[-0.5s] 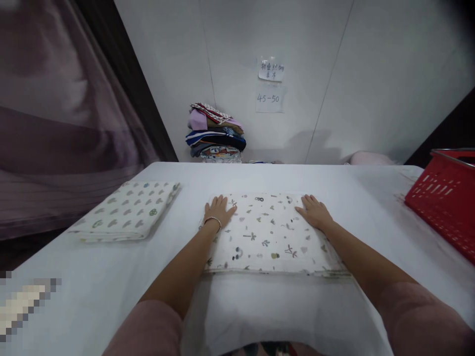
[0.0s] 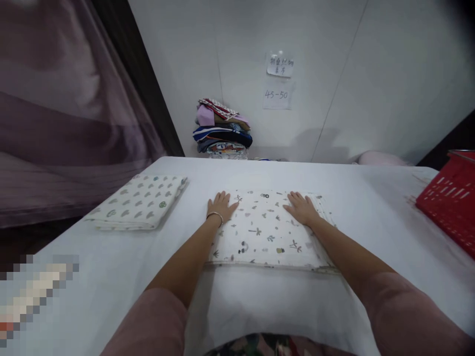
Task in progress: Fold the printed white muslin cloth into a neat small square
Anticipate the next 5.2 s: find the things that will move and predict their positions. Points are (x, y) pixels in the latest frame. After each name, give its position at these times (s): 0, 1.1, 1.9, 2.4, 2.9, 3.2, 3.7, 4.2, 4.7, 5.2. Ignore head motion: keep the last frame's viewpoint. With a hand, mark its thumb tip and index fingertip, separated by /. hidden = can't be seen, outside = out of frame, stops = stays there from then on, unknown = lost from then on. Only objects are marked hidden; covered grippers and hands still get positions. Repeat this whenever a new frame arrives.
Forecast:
white muslin cloth with small mixed prints: (267, 225) (277, 236) (276, 232) (275, 233) stops
left hand: (236, 204)/(228, 195) (258, 264)/(257, 258) (258, 265)/(260, 260) (257, 260)/(259, 262) (261, 265)/(265, 265) (263, 261)/(265, 260) (261, 266)/(264, 270) (262, 262)/(264, 264) stops
right hand: (284, 206)/(287, 196) (279, 268)/(273, 261) (279, 269)/(275, 264) (279, 267)/(275, 263) (280, 262)/(276, 260) (279, 262)/(274, 259) (279, 267)/(273, 262) (283, 269)/(274, 264) (284, 267)/(281, 266) (285, 270)/(281, 269)

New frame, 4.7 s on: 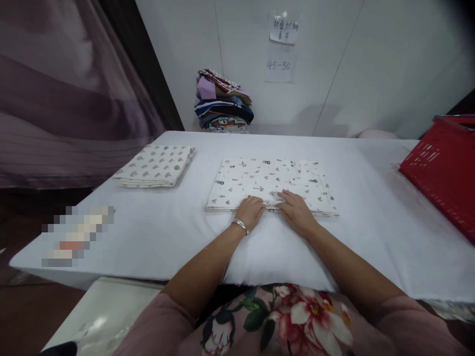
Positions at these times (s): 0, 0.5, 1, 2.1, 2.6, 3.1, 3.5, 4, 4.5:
left hand: (264, 208)/(266, 209) (263, 209)/(265, 210) (263, 208)/(265, 210) (239, 207)/(242, 206) (236, 208)/(239, 210) (236, 208)/(240, 210) (236, 209)/(241, 207) (221, 209)/(230, 206) (208, 209)/(215, 201)
right hand: (280, 209)/(278, 210) (281, 211)/(278, 212) (277, 211)/(272, 207) (268, 208)/(265, 207) (267, 209)/(262, 204) (254, 208)/(250, 206) (250, 208)/(247, 206) stops

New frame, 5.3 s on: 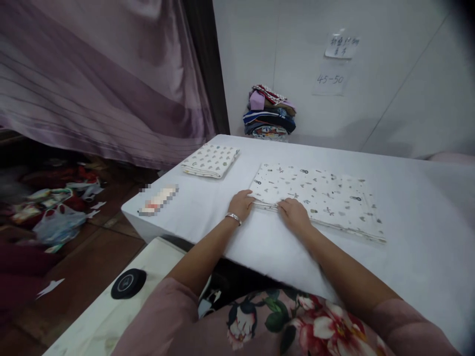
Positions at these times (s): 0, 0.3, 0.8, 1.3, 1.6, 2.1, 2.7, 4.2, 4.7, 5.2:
left hand: (250, 203)/(255, 201) (249, 199)/(252, 200) (249, 202)/(253, 202) (249, 201)/(252, 201) (245, 203)/(248, 206) (244, 204)/(249, 202) (242, 204)/(246, 203) (244, 200)/(244, 199) (271, 206)/(272, 206) (272, 205)/(272, 207)
right hand: (279, 207)/(277, 207) (279, 207)/(277, 207) (280, 205)/(278, 207) (280, 207)/(277, 206) (278, 209)/(276, 207) (258, 206)/(256, 204) (252, 200)/(250, 201) (324, 224)/(317, 216) (309, 217)/(304, 214) (304, 215)/(299, 213)

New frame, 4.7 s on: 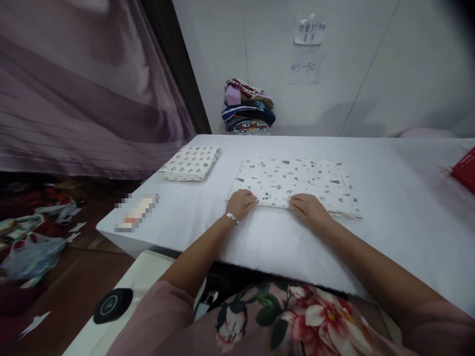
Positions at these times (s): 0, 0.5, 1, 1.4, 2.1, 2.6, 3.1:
white muslin cloth with small mixed prints: (294, 185) (294, 185) (293, 184) (287, 181) (283, 184) (285, 186) (286, 187)
left hand: (256, 202)/(257, 202) (256, 201)/(257, 203) (257, 205)/(259, 202) (255, 203)/(260, 200) (252, 180)/(247, 173) (272, 171)/(267, 163) (273, 165)/(267, 158)
right hand: (293, 207)/(288, 205) (287, 206)/(283, 205) (287, 208)/(283, 205) (294, 207)/(287, 203) (323, 184)/(323, 177) (305, 171)/(307, 165) (287, 167)/(288, 159)

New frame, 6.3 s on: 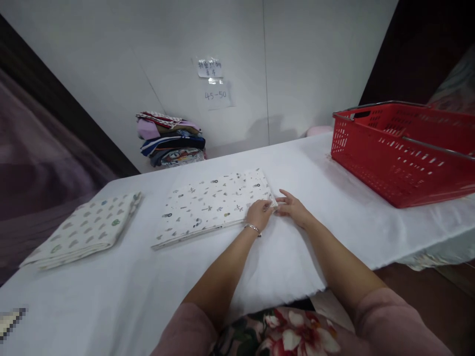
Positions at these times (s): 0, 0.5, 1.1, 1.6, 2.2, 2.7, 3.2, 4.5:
left hand: (273, 208)/(271, 204) (271, 210)/(272, 205) (271, 209)/(271, 208) (272, 209)/(271, 208) (271, 207)/(272, 206) (272, 211)/(273, 206) (271, 208)/(272, 205) (262, 218)/(265, 210)

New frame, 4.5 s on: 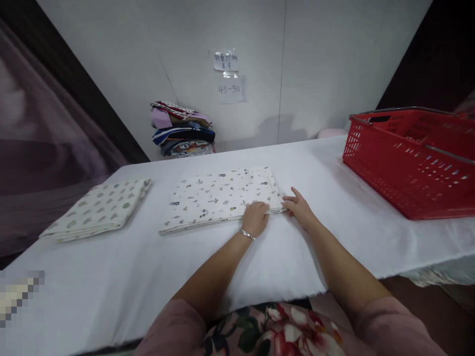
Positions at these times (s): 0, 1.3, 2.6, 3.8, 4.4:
left hand: (266, 214)/(270, 208) (258, 212)/(260, 209) (259, 214)/(260, 216) (258, 212)/(263, 211) (256, 217)/(264, 211)

